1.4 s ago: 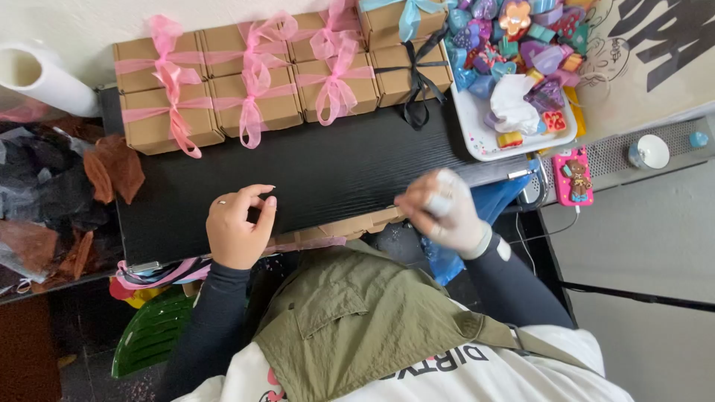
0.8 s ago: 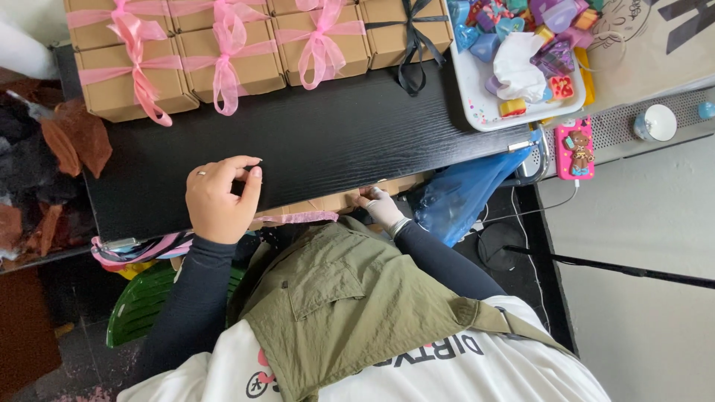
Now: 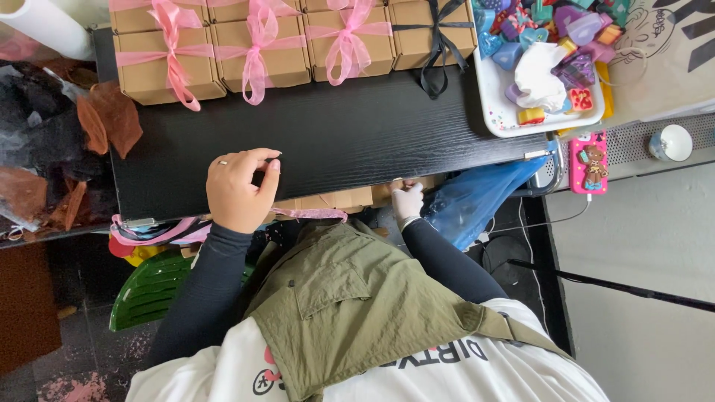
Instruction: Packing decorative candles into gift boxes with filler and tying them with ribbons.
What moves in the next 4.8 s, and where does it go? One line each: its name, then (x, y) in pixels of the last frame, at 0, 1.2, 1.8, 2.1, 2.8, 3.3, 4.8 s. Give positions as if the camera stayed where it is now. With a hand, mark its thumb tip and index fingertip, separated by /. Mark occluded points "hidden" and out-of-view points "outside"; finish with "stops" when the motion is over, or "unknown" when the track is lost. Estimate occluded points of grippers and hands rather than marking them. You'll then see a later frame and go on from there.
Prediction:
open brown cardboard gift box: (404, 188) (397, 186) (318, 103) stops
blue plastic bag: (474, 201) (474, 201) (468, 206) (465, 205) (459, 205) (462, 200) (459, 199)
left hand: (275, 160)/(275, 157) (359, 219)/(376, 190) (292, 134)/(278, 118) (379, 235)/(384, 229) (394, 222)/(390, 200) (395, 222)/(394, 201) (392, 218)/(401, 198)
right hand: (391, 183)/(408, 183) (482, 207)/(430, 201) (452, 202)/(466, 197) (430, 200)/(421, 202) (424, 238)/(438, 229) (392, 220)/(390, 214) (395, 208)/(400, 200)

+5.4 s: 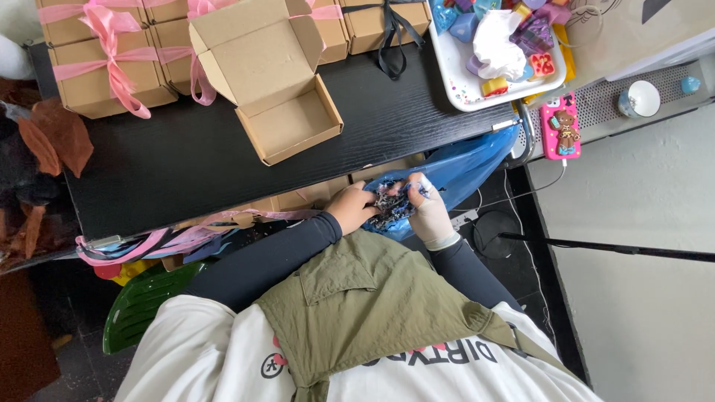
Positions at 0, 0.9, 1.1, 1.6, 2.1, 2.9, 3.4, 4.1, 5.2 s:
open brown cardboard gift box: (275, 89) (275, 89) (275, 89) (275, 89) (275, 89) (275, 89) (275, 89) (275, 89) (299, 108)
blue plastic bag: (447, 176) (448, 176) (452, 174) (445, 171) (432, 187) (454, 175) (416, 186) stops
handful of dark shredded paper filler: (397, 201) (421, 188) (399, 192) (423, 196) (469, 186) (392, 212) (354, 188) (294, 149) (300, 138)
left hand: (380, 210)/(377, 204) (388, 218)/(391, 176) (393, 213)/(390, 194) (389, 204)/(390, 206) (382, 205)/(384, 192) (393, 199)/(396, 202) (312, 130)/(352, 115) (301, 154)/(296, 116) (298, 170)/(275, 162)
right hand: (413, 186)/(409, 184) (462, 163)/(434, 167) (422, 163)/(410, 176) (410, 204)/(420, 190) (496, 157)/(489, 177) (391, 180)/(384, 181) (315, 253)/(302, 183) (336, 157)/(335, 116) (315, 199)/(310, 158)

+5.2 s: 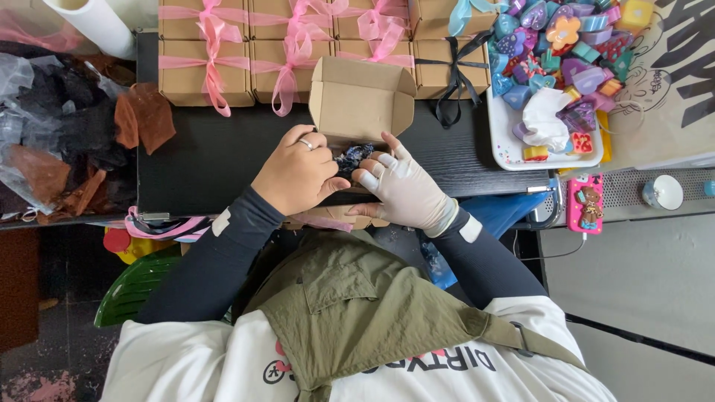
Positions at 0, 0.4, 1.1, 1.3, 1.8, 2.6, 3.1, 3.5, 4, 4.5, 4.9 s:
open brown cardboard gift box: (357, 132) (358, 136) (359, 137) (359, 135) (357, 140) (355, 139) (353, 139) (345, 140) (345, 140) (354, 140) (357, 140)
white wiping tissue: (545, 118) (545, 118) (545, 118) (545, 118) (545, 118) (545, 118) (545, 118) (545, 118) (545, 118) (547, 106) (590, 110)
left hand: (347, 186)/(327, 175) (364, 203)/(349, 178) (351, 190)/(333, 168) (346, 190)/(323, 172) (348, 198)/(327, 179) (347, 202)/(331, 185) (341, 202)/(323, 188) (327, 198)/(328, 192) (333, 202)/(330, 190) (341, 202)/(336, 178) (343, 203)/(337, 175)
right hand: (355, 215)/(358, 178) (364, 208)/(366, 177) (354, 216)/(355, 175) (361, 214)/(371, 172) (366, 223)/(371, 186) (354, 209)/(355, 178) (362, 195)/(376, 161) (366, 171)/(389, 140) (351, 182)/(375, 155) (512, 127)/(553, 111) (584, 111)/(598, 127)

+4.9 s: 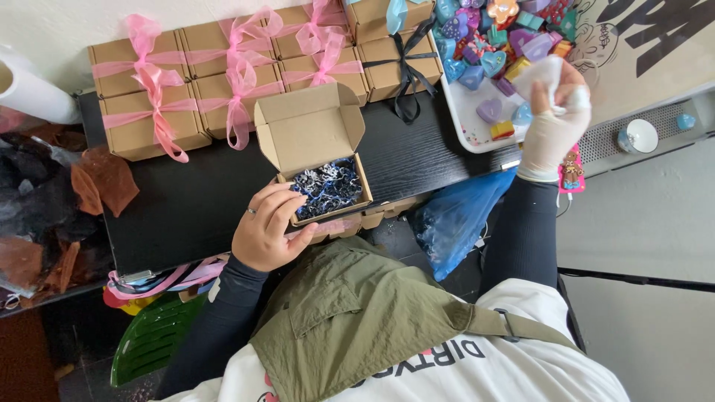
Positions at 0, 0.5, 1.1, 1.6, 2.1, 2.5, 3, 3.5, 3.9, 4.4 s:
open brown cardboard gift box: (316, 157) (313, 158) (301, 162) stops
white wiping tissue: (541, 82) (568, 89) (474, 160) (391, 226) (378, 226) (330, 231) (363, 222) (314, 213) (346, 220) (348, 246)
purple tree-shaped candle: (555, 69) (539, 81) (429, 171) (353, 246) (340, 240) (342, 243) (337, 243) (304, 211) (325, 248) (347, 241)
left hand: (315, 222)/(303, 197) (311, 220)/(301, 196) (299, 211)/(298, 199) (353, 260)/(350, 217) (346, 257)/(348, 210) (336, 246)/(334, 204) (348, 266)/(346, 200) (335, 227)/(312, 180) (343, 273)/(331, 210) (362, 272)/(353, 215)
right hand: (536, 83)/(553, 97) (527, 88)/(557, 87) (428, 185)/(441, 156) (365, 259)/(358, 223) (368, 278)/(357, 221) (376, 262)/(333, 203) (353, 243)/(343, 220) (351, 235)/(331, 225) (362, 201)/(342, 183) (365, 236)/(334, 210)

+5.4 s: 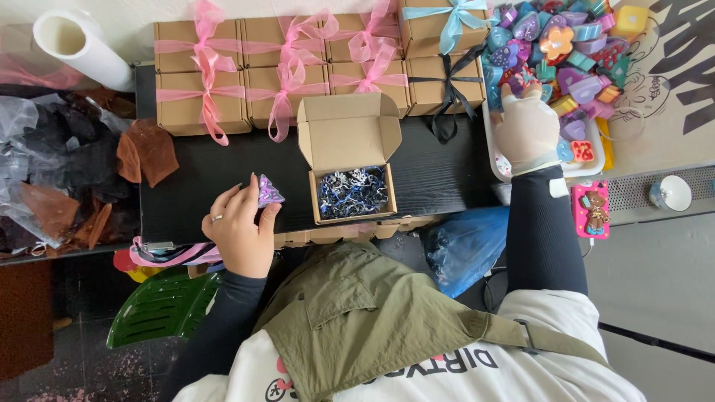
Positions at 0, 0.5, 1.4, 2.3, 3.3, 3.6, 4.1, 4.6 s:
white wiping tissue: hidden hidden hidden (416, 220) (377, 218) (387, 227) (384, 254) (421, 230)
purple tree-shaped candle: (268, 193) (284, 178) stops
blue heart-shaped candle: (506, 111) (504, 112) (516, 114) (383, 242) (358, 228) (354, 224) (391, 257) (353, 233)
left hand: (281, 203)/(255, 178) (278, 195)/(254, 171) (295, 204)/(281, 176) (364, 254)/(380, 229) (367, 244)/(361, 207) (365, 252)/(355, 201) (399, 282)/(403, 238) (363, 257)/(355, 216)
right hand: (494, 115)/(506, 85) (501, 122)/(522, 120) (506, 130)/(525, 101) (403, 246)/(402, 193) (389, 231)/(372, 220) (375, 227)/(366, 210) (404, 260)/(369, 227) (406, 234)/(407, 240)

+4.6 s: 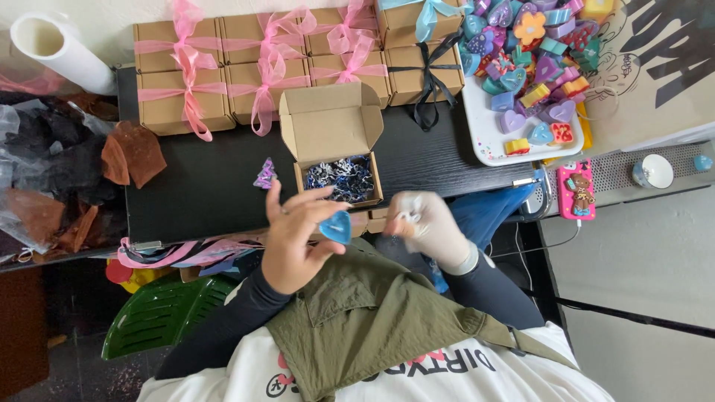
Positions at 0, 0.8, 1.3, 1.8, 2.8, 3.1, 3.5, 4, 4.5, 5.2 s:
white wiping tissue: (407, 221) (433, 209) (453, 200) (390, 232) (363, 221) (373, 232) (367, 238) (375, 220) (381, 238) (472, 140)
blue heart-shaped candle: (335, 227) (236, 185) stops
purple dotted heart-shaped candle: (503, 102) (504, 101) (413, 184) (346, 218) (346, 229) (346, 234) (341, 240) (340, 238) (376, 238) (276, 220)
left hand: (348, 250)/(339, 210) (251, 189)/(231, 180) (309, 212)/(298, 183) (358, 237)/(352, 198) (355, 241)/(329, 192) (357, 241)/(337, 196) (356, 244)/(355, 210) (359, 258)/(341, 215) (376, 278)/(380, 227) (303, 244)/(283, 205)
right hand: (392, 226)/(393, 232) (491, 105)/(517, 108) (403, 201)/(431, 163) (358, 233)/(355, 214) (349, 243)/(351, 186) (350, 248)/(348, 208) (354, 246)/(354, 232) (378, 220)/(368, 204) (377, 248)/(354, 191) (450, 167)/(495, 111)

